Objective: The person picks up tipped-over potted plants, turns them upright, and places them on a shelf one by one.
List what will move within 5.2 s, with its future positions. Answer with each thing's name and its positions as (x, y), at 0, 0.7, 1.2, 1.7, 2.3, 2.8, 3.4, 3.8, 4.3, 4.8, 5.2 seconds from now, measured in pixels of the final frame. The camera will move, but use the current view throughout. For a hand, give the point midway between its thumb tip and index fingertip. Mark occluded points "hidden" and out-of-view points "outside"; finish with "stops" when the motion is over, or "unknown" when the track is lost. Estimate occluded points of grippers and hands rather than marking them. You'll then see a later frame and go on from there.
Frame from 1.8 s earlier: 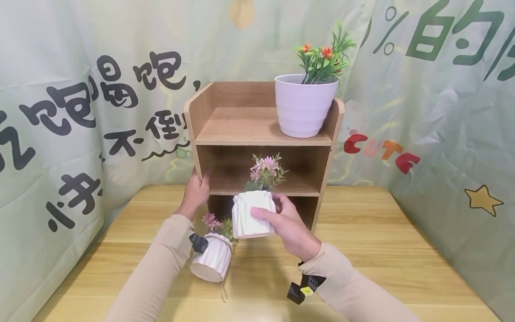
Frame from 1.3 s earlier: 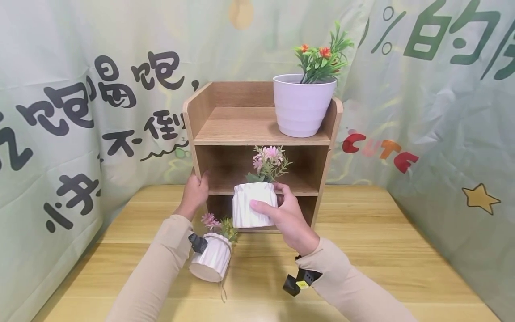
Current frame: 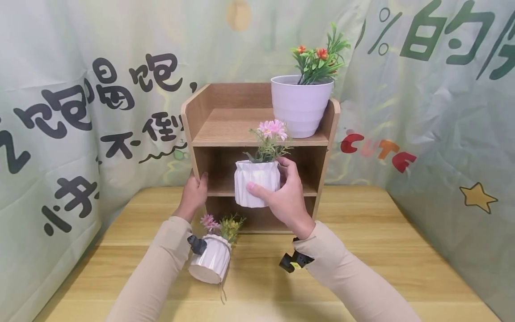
small white ribbed pot with pink flowers: (257, 182) (259, 167) (259, 158) (261, 148) (260, 138) (256, 131) (255, 126) (253, 124) stops
right hand: (267, 171) (269, 156) (268, 148) (270, 140) (271, 130) (265, 121) (262, 116) (257, 117) (255, 118) (253, 119) (247, 127)

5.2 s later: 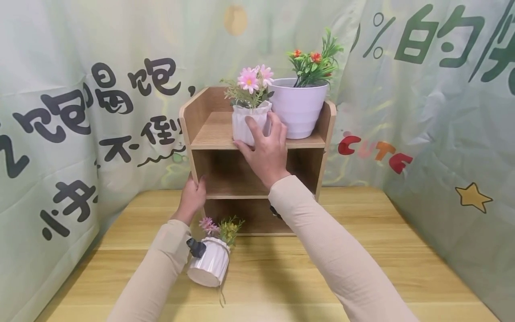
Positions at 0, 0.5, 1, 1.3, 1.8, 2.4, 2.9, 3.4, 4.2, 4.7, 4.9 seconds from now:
left hand: (207, 173) (207, 173) (207, 174) (206, 174) (208, 174) (207, 174) (208, 175) (208, 181) (220, 241) (222, 246) (223, 248)
right hand: (244, 130) (244, 127) (256, 131) (274, 136) (315, 134) (329, 147) (327, 155) stops

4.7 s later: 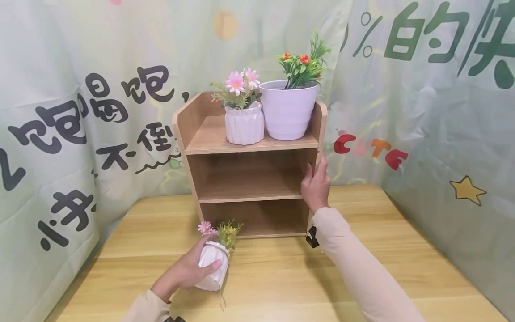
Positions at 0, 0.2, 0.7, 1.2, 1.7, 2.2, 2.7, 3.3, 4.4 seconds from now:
white twine-tied pot with pink and yellow flowers: (210, 266) (210, 265) (210, 266) (212, 266) (213, 266) (214, 265) (213, 253) (210, 242) (203, 219)
left hand: (220, 249) (221, 250) (220, 253) (221, 255) (221, 256) (221, 255) (218, 246) (215, 237) (206, 217)

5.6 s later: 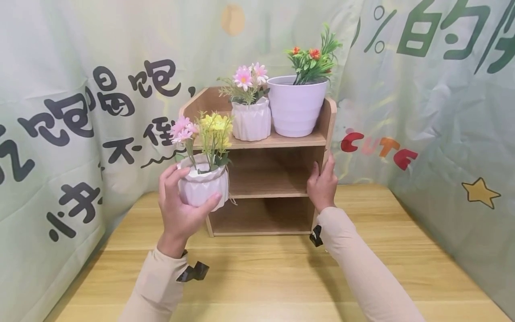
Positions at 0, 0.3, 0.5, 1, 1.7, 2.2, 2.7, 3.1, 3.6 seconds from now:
white twine-tied pot with pink and yellow flowers: (204, 186) (203, 177) (201, 173) (202, 162) (208, 144) (209, 137) (208, 132) (210, 128) (212, 126)
left hand: (207, 182) (205, 175) (204, 170) (204, 157) (209, 137) (211, 128) (212, 125) (218, 119) (219, 117)

